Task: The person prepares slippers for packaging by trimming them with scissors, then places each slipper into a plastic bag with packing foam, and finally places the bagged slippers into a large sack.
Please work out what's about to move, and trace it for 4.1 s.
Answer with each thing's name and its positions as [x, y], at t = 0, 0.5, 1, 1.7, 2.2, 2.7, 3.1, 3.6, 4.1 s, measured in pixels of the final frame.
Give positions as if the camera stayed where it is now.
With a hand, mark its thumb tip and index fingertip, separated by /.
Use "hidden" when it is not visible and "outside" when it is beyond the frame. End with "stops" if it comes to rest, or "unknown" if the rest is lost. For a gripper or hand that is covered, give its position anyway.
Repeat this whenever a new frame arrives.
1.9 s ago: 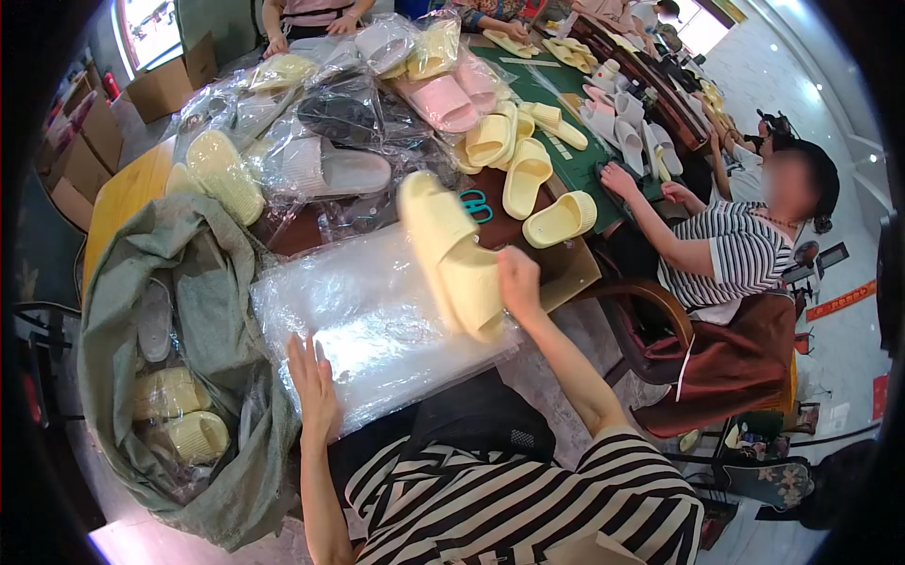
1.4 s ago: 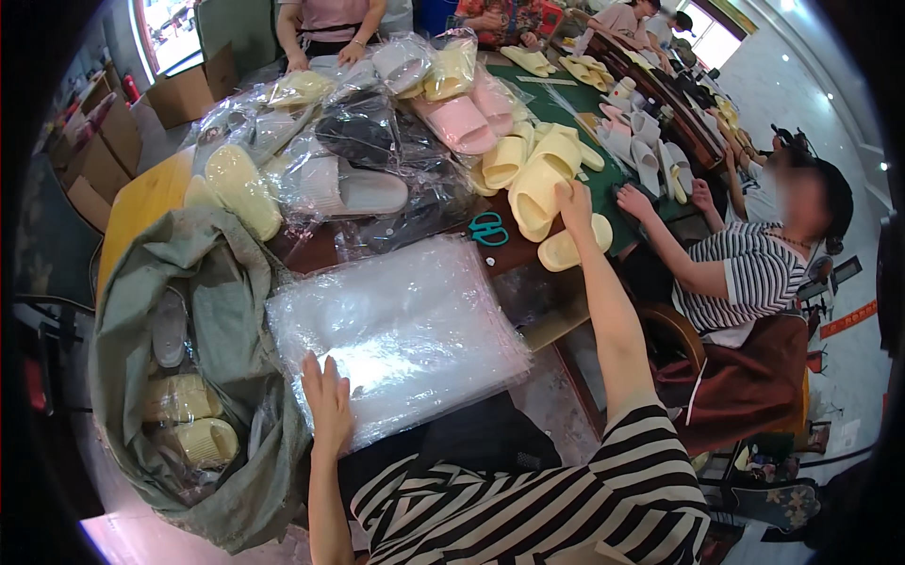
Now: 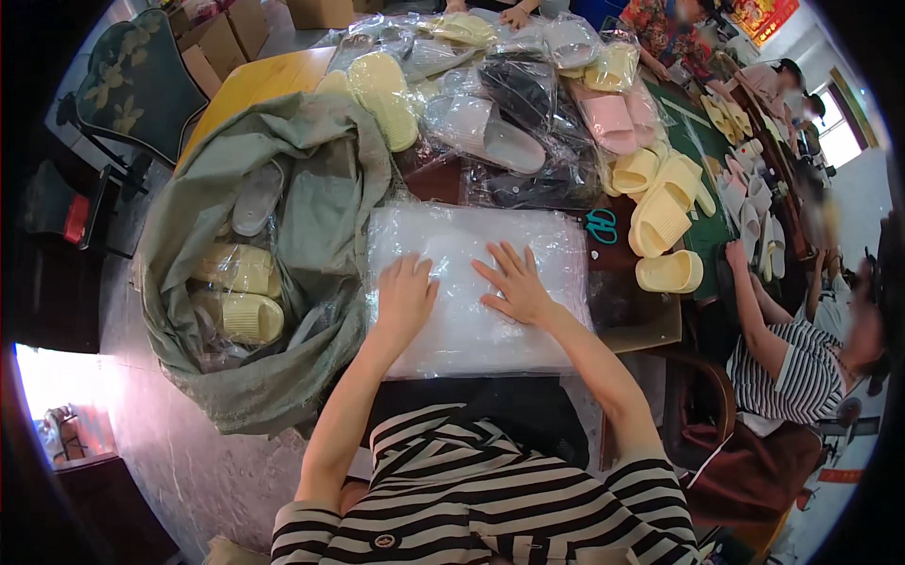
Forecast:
black slipper: [530, 85] [530, 85] [530, 85] [530, 85] [530, 85] [519, 83] [521, 86] [459, 232] [457, 242]
black slipper: [516, 102] [516, 102] [516, 102] [516, 102] [516, 102] [507, 93] [508, 99] [461, 292] [459, 301]
clear plastic bag: [525, 93] [525, 93] [525, 93] [525, 93] [525, 93] [516, 89] [517, 93] [460, 268] [461, 277]
left hand: [440, 290]/[431, 261] [426, 247]/[406, 215] [389, 289]/[361, 263] [392, 298]/[391, 257] [438, 280]/[427, 241] [435, 283]/[424, 245] [436, 263]/[437, 248] [402, 263]/[405, 251] [392, 277]/[366, 254]
right hand: [483, 299]/[475, 264] [485, 303]/[477, 265] [576, 279]/[596, 257] [561, 298]/[591, 272] [569, 198]/[565, 190] [549, 132]/[552, 118] [555, 125]/[551, 112] [515, 349]/[503, 335] [555, 298]/[564, 275]

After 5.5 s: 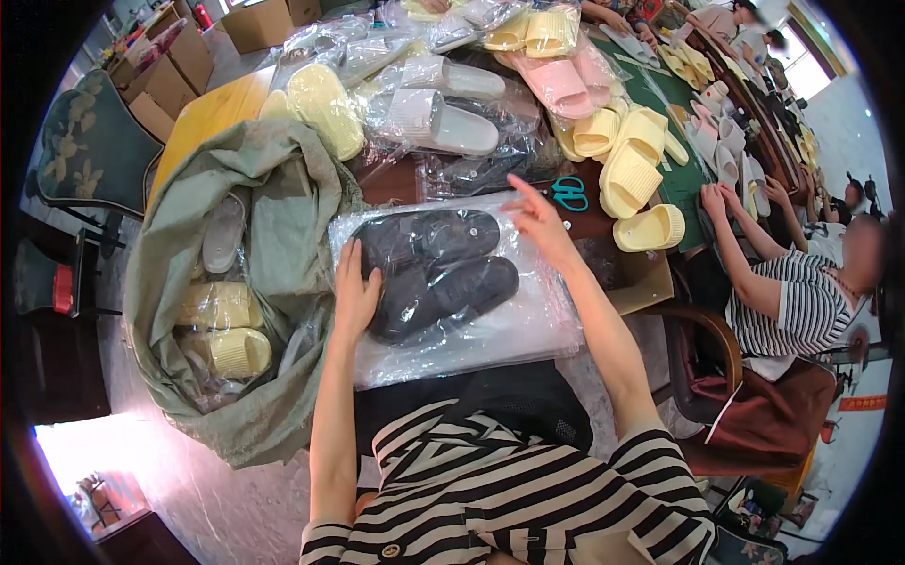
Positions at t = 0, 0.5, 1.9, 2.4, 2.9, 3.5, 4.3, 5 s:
black slipper: [427, 239] [427, 239] [473, 237] [602, 234] [617, 169] [453, 222] stops
black slipper: [441, 298] [441, 298] [492, 298] [598, 303] [606, 257] [467, 288] stops
teal-handled scissors: [566, 192] [566, 192] [566, 192] [566, 192] [566, 192] [566, 192] [562, 193] [533, 294]
left hand: [374, 272]/[357, 241] [379, 277]/[357, 241] [384, 282]/[356, 242] [390, 294]/[369, 248] [402, 334]/[396, 293] [418, 294]/[405, 258] [457, 278]/[403, 239] [452, 274]/[409, 242]
right hand: [511, 215]/[515, 175] [504, 254]/[502, 225] [549, 282]/[547, 265] [654, 302]/[657, 285] [673, 270]/[679, 252] [519, 277]/[513, 265] [574, 199]/[563, 177] [537, 315]/[537, 282]

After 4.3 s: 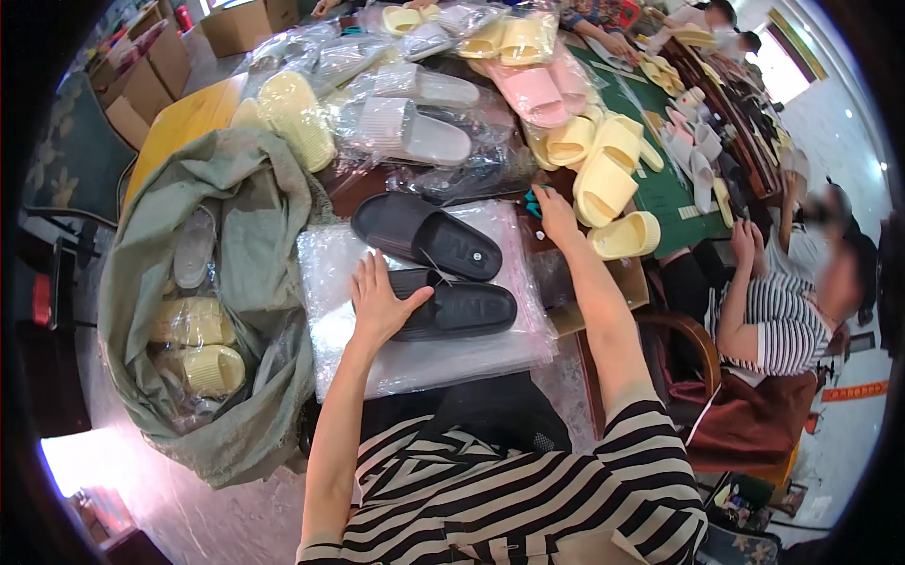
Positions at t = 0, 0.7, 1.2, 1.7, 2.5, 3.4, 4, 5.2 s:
teal-handled scissors: [534, 202] [506, 308] [468, 318] [470, 319] [529, 195] [525, 206] stops
right hand: [547, 208]/[536, 186] [510, 328]/[510, 294] [465, 334]/[482, 315] [465, 333]/[481, 316] [529, 181]/[534, 195] [525, 252]/[521, 251] [509, 266]/[502, 257] [482, 259]/[485, 253]

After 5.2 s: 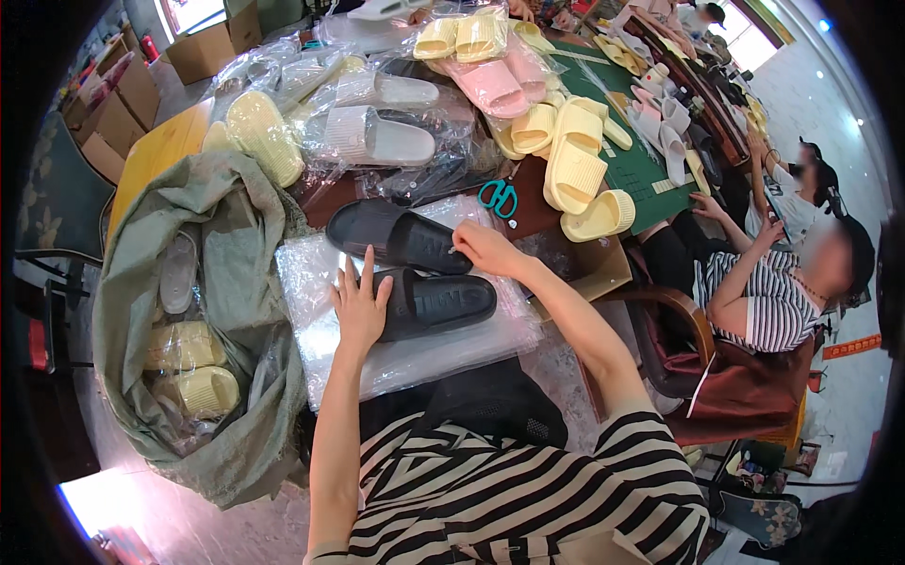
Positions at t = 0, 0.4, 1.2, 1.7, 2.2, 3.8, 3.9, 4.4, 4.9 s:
black slipper: [397, 237] [397, 237] [391, 236] [406, 231] [491, 311] [448, 296] [450, 295] [448, 294] [466, 299]
black slipper: [428, 302] [428, 302] [428, 302] [428, 302] [411, 306] [402, 306] [404, 305] [393, 305] [412, 301]
left hand: [388, 281]/[369, 250] [386, 282]/[367, 252] [387, 281]/[361, 249] [382, 283]/[359, 264] [373, 284]/[358, 266] [352, 287]/[358, 274] [353, 286]/[359, 273] [327, 300]/[326, 278] [343, 303]/[334, 278]
right hand: [459, 253]/[460, 248] [516, 226]/[518, 227] [417, 227]/[418, 230] [436, 247]/[436, 258] [510, 305]/[530, 295] [494, 291]/[480, 264] [490, 289]/[478, 261] [484, 284]/[478, 272] [509, 289]/[502, 272]

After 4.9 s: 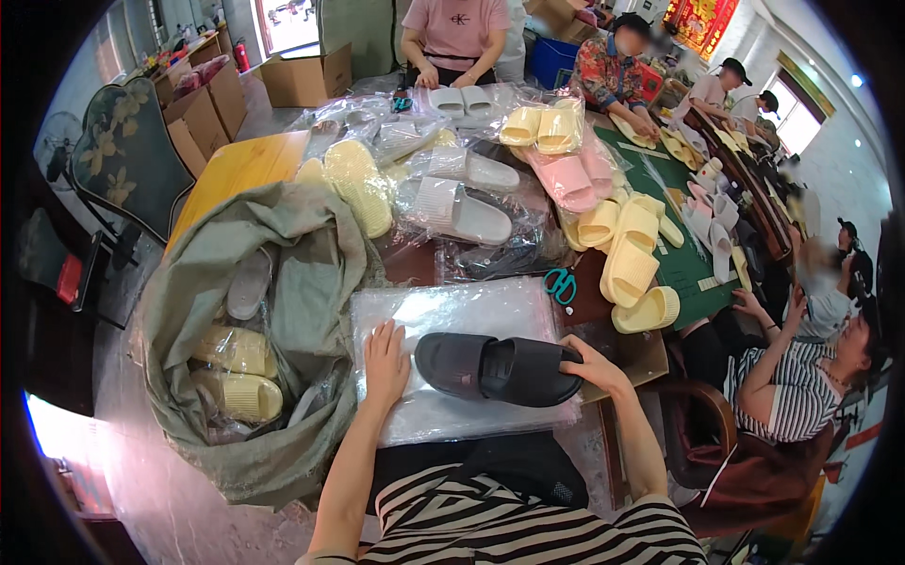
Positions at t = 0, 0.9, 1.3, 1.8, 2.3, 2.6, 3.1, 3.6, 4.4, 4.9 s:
black slipper: [520, 371] [648, 197] [603, 193] [586, 207] [636, 180] [623, 184] [593, 180] stops
black slipper: [470, 366] [646, 172] [597, 172] [582, 182] [640, 171] [629, 177] [602, 191] stops
pair of pink slippers: [574, 174] [574, 174] [540, 170] [507, 158] [507, 158] [507, 158] [507, 158] [508, 159] [433, 300] [427, 293]
clear plastic bag: [574, 174] [574, 174] [540, 170] [507, 158] [507, 158] [507, 158] [507, 158] [508, 159] [437, 301] [430, 299]
right hand: [558, 368]/[554, 353] [658, 213]/[665, 205] [614, 204]/[621, 196] [591, 225]/[600, 220] [636, 188]/[653, 189] [614, 186]/[638, 189] [547, 200]/[550, 194] [506, 184]/[524, 178] [508, 339]/[495, 326] [549, 342]/[539, 333]

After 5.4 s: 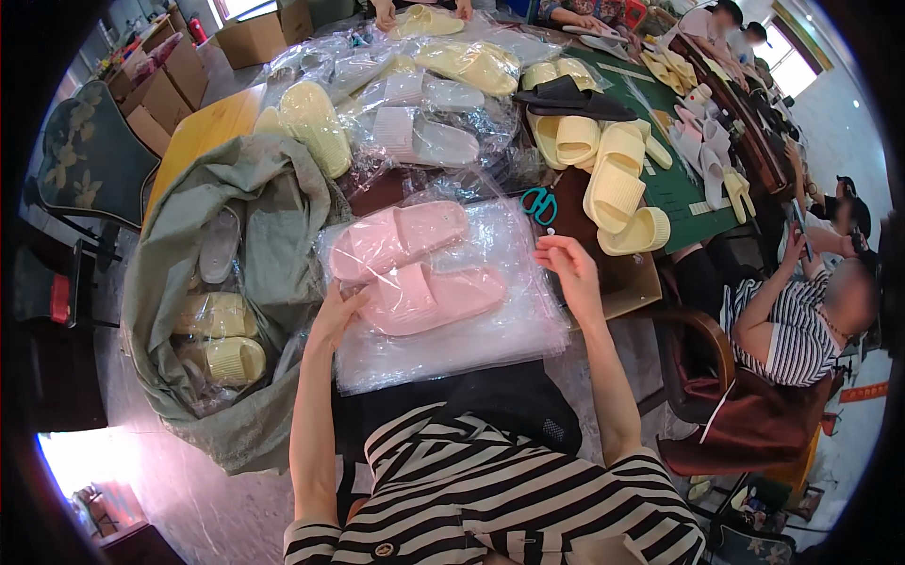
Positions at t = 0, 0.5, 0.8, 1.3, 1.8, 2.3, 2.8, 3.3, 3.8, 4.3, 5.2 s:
pair of pink slippers: [416, 268] [420, 265] [422, 269] [431, 273] [429, 280] [441, 272] [437, 276] [540, 270] [554, 175] [431, 255] [447, 277]
clear plastic bag: [424, 266] [426, 264] [427, 268] [431, 273] [426, 281] [421, 285] [432, 280] [444, 284] [434, 294] hidden hidden
left hand: [368, 294]/[354, 271] [374, 307]/[336, 277] [375, 318]/[333, 274] [376, 318]/[339, 271] [372, 317]/[337, 272] [343, 360]/[342, 315] [369, 273]/[360, 250] [393, 286]/[375, 254] [397, 291]/[377, 256] [380, 285]/[366, 259] [406, 275]/[385, 246]
right hand: [553, 250]/[543, 242] [501, 272]/[489, 258] [502, 281]/[486, 257] [492, 242]/[489, 232] [503, 303]/[485, 263] [506, 288]/[494, 260] [493, 292]/[487, 266] [597, 293]/[600, 274] [638, 237]/[646, 216] [499, 262]/[496, 244] [530, 206]/[556, 195]

